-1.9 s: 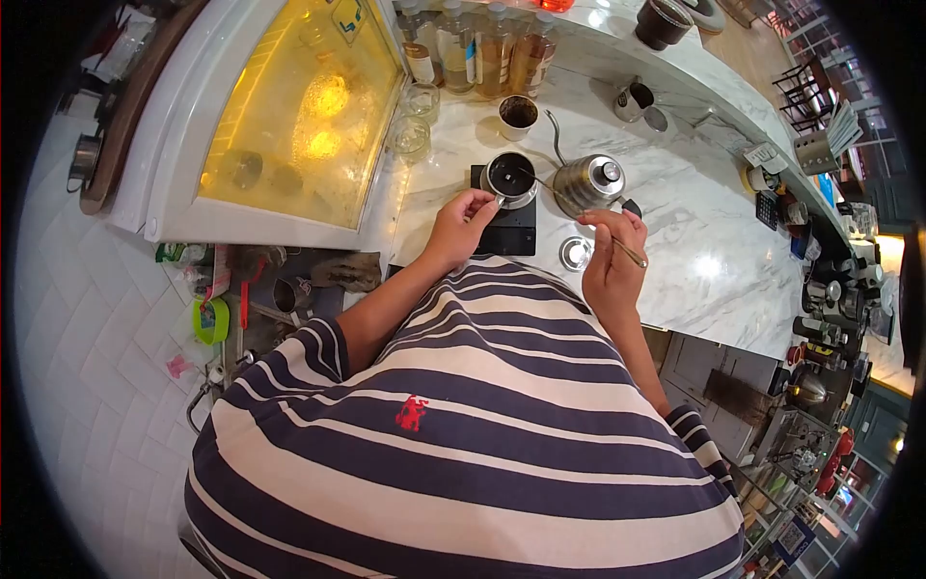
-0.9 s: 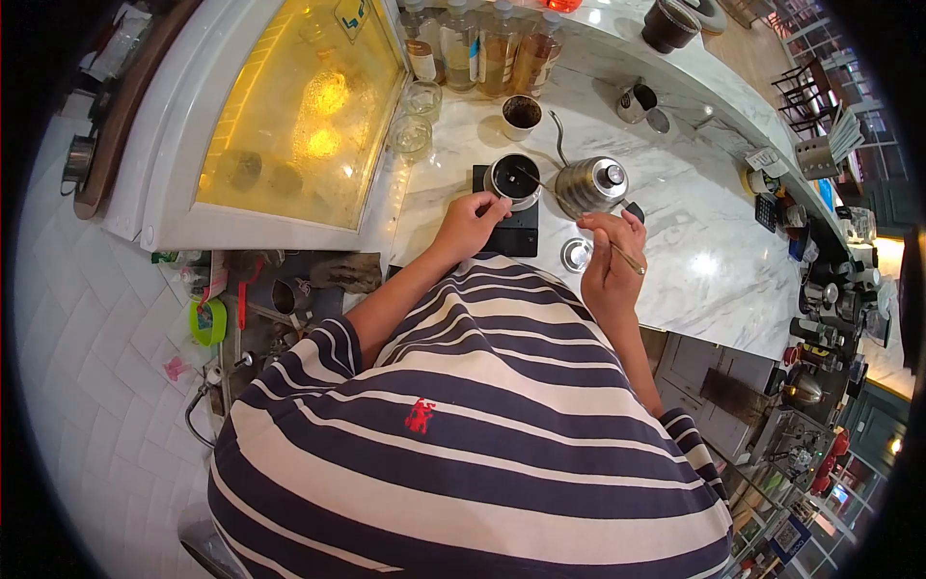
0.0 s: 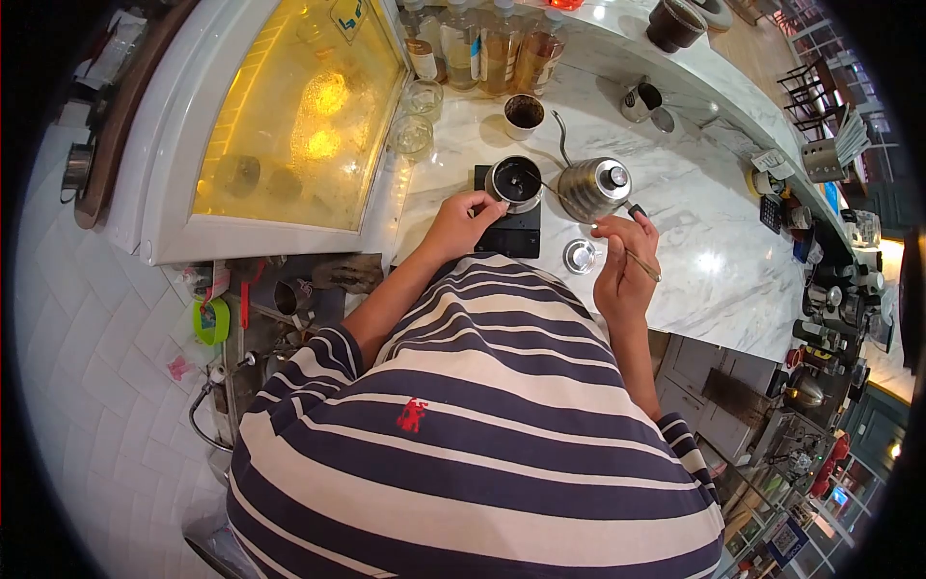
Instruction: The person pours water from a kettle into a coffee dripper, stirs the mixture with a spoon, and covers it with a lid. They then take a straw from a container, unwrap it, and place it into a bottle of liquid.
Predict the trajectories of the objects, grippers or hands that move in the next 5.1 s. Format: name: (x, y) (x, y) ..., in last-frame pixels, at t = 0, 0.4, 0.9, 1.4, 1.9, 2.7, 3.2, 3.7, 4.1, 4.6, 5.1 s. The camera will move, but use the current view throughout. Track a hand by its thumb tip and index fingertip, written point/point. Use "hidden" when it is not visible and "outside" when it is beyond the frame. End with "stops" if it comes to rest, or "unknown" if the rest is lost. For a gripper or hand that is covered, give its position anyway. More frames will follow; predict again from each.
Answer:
long metal bar spoon: (584, 219) (584, 217) (583, 217) (577, 211) (587, 215) (631, 207) (638, 183) (617, 172) (604, 253) (579, 335) (568, 362)
paper cup of coffee grounds: (524, 114) (524, 114) (524, 114) (524, 114) (524, 114) (523, 110) (505, 105) (491, 130) (472, 192) (450, 264) (453, 299)
left hand: (502, 208)/(498, 216) (502, 207)/(499, 216) (504, 207)/(499, 217) (502, 207)/(499, 218) (496, 201)/(493, 211) (522, 133)/(509, 84) (509, 133)/(495, 90) (509, 170)/(474, 105) (507, 220)/(451, 147) (494, 266)/(428, 208) (491, 293)/(435, 240)
right hand: (609, 232)/(600, 233) (607, 229)/(601, 232) (604, 228)/(597, 231) (596, 224)/(589, 226) (612, 223)/(602, 226) (706, 244)/(684, 236) (712, 226)/(689, 215) (712, 221)/(678, 198) (713, 338)/(676, 281) (660, 407)/(623, 351) (645, 418)/(610, 376)

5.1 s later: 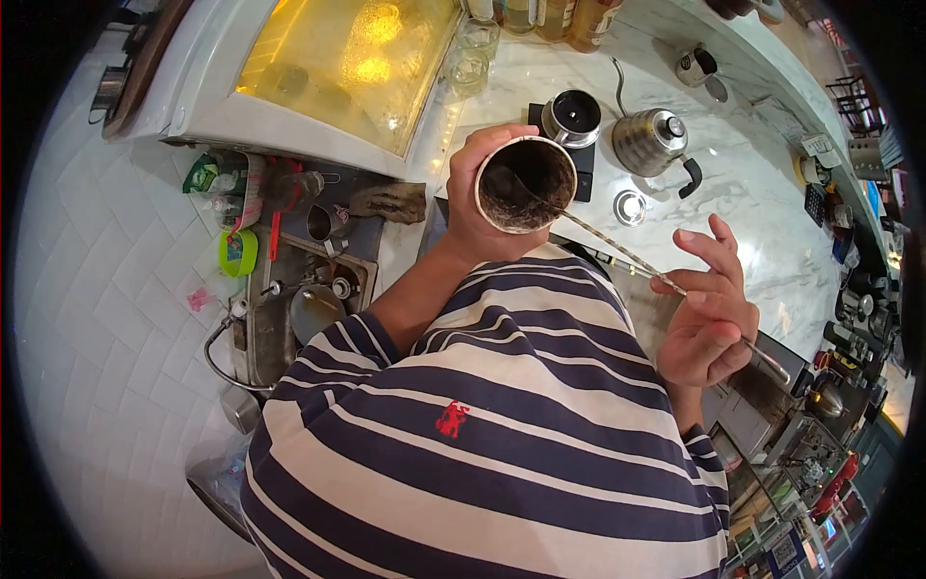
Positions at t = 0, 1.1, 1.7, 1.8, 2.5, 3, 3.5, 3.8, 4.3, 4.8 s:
long metal bar spoon: (648, 269) (678, 199) (651, 150) (655, 148) (645, 146) (654, 137) (655, 147) (654, 147) (648, 155) (664, 145)
paper cup of coffee grounds: (525, 185) (530, 137) (487, 130) (485, 126) (508, 136) (536, 128) (542, 146) (529, 171) (513, 197) (525, 172)
left hand: (553, 208)/(504, 133) (533, 185)/(492, 123) (512, 180)/(469, 121) (512, 177)/(469, 118) (519, 195)/(475, 141) (532, 201)/(478, 152) (532, 201)/(474, 149) (528, 206)/(466, 156) (521, 211)/(457, 160) (528, 191)/(471, 137)
right hand: (732, 338)/(690, 293) (769, 258)/(743, 242) (697, 180)/(679, 165) (698, 183)/(678, 167) (681, 169)/(666, 165) (689, 158)/(675, 153) (674, 159)/(664, 157) (678, 161)/(665, 161) (667, 165)/(658, 163) (689, 162)/(680, 160)

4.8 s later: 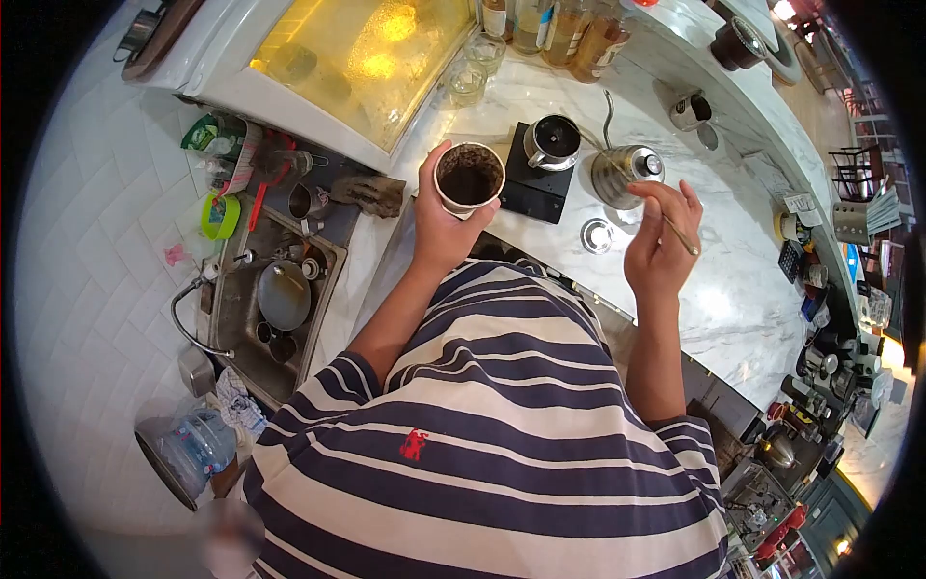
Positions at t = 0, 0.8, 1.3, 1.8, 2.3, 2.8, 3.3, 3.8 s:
long metal bar spoon: (624, 175) (702, 222) (712, 238) (715, 257) (727, 274) (718, 258) (691, 236) (690, 195)
paper cup of coffee grounds: (469, 178) (547, 147) (585, 152) (588, 170) (596, 176) (598, 181) (578, 177) (501, 163)
left hand: (492, 201)/(448, 144) (567, 180)/(527, 106) (607, 185)/(571, 107) (606, 200)/(579, 122) (612, 205)/(592, 127) (607, 208)/(598, 132) (585, 209)/(581, 136) (516, 188)/(488, 129)
right hand: (646, 194)/(637, 191) (787, 301)/(759, 269) (778, 299)/(746, 269) (773, 321)/(736, 289) (763, 333)/(738, 301) (777, 310)/(743, 282) (768, 275)/(738, 259) (755, 232)/(734, 222)

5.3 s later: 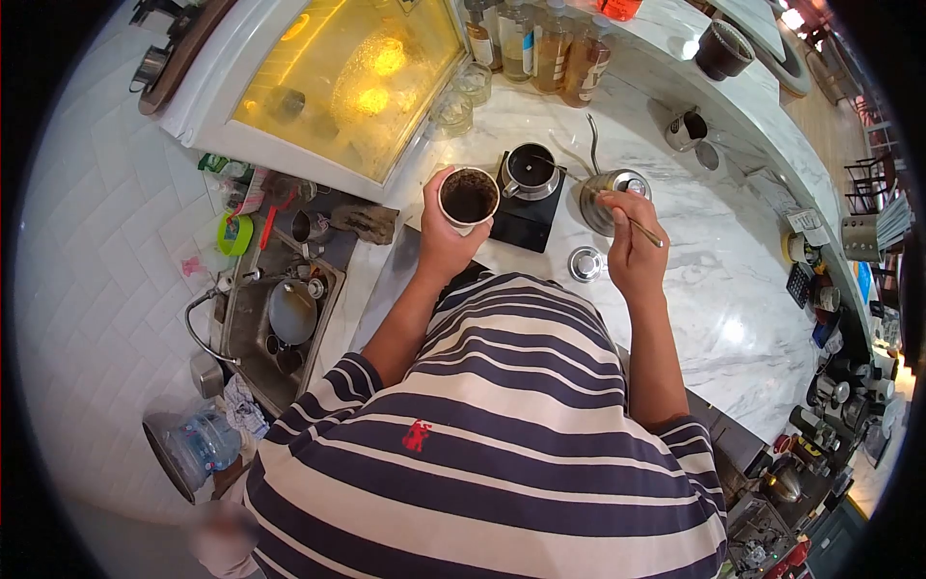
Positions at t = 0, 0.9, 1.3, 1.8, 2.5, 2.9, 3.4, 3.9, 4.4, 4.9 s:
paper cup of coffee grounds: (469, 198) (464, 166) (467, 165) (460, 169) stops
left hand: (487, 220)/(451, 169) (487, 177)/(443, 152) (486, 179)/(448, 151) (480, 201)/(453, 174) (504, 191)/(501, 188) (505, 194)/(501, 188) stops

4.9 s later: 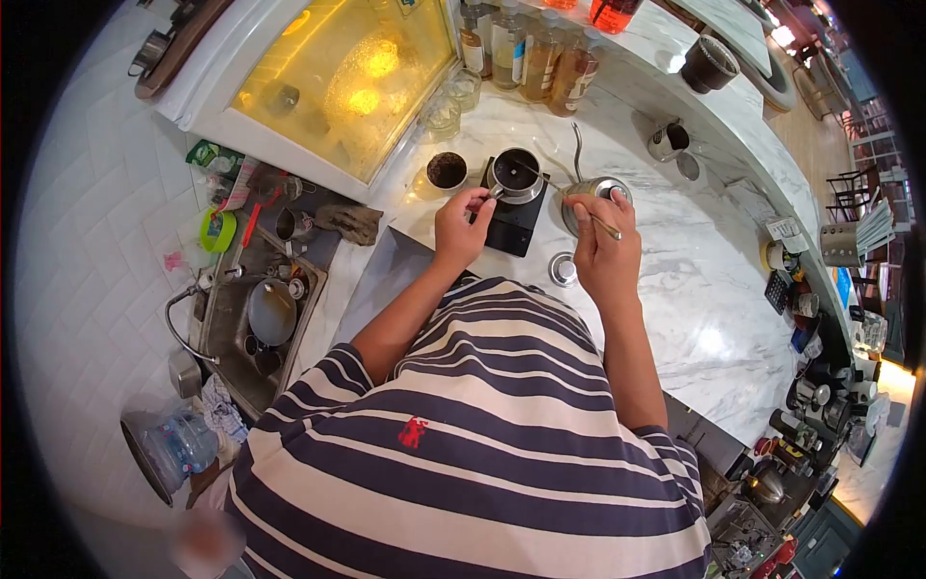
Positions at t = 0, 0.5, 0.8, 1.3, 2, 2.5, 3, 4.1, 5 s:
long metal bar spoon: (567, 195) (567, 190) (559, 191) (555, 202) (554, 195) (550, 203) (552, 191) (557, 205) (553, 196)
right hand: (580, 209)/(575, 204) (583, 211)/(579, 205) (576, 210)/(569, 204) (573, 221)/(567, 213) (574, 215)/(567, 211) (569, 218)/(559, 213) (569, 209)/(561, 203) (572, 224)/(564, 215) (568, 215)/(561, 208)

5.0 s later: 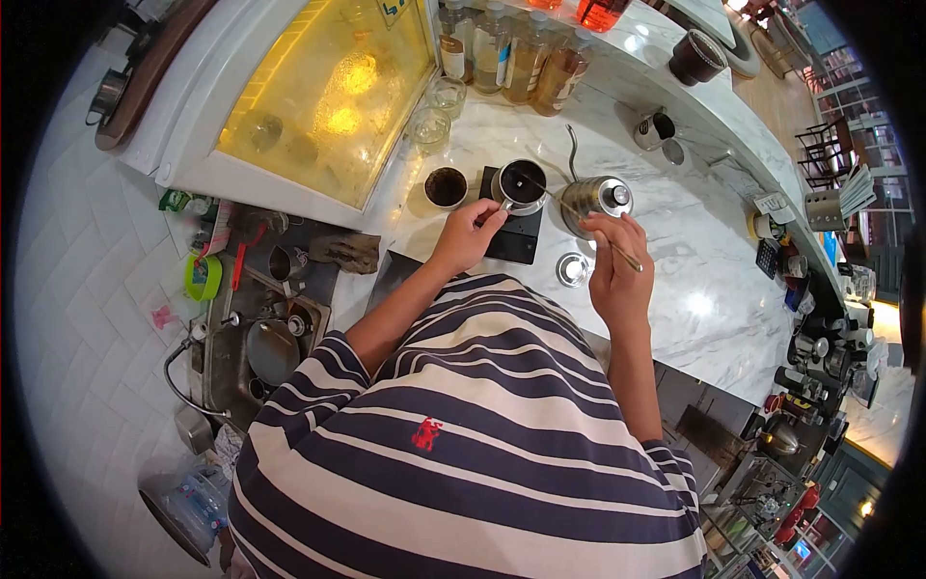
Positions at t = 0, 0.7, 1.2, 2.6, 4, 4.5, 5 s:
long metal bar spoon: (579, 213) (580, 216) (582, 207) (595, 226) (608, 255) (602, 263) (597, 270)
paper cup of coffee grounds: (446, 188) (446, 188) (446, 188) (446, 188) (480, 180) (488, 189) (490, 191)
left hand: (504, 215)/(504, 214) (503, 215)/(505, 215) (504, 214)/(505, 215) (492, 212)/(491, 211) (505, 209)/(469, 139) (514, 217)/(476, 144) (518, 219)/(485, 146)
right hand: (595, 231)/(589, 225) (590, 234)/(585, 227) (598, 225)/(593, 218) (613, 241)/(605, 238) (704, 326)/(673, 294) (679, 322)/(651, 288) (668, 321)/(638, 301)

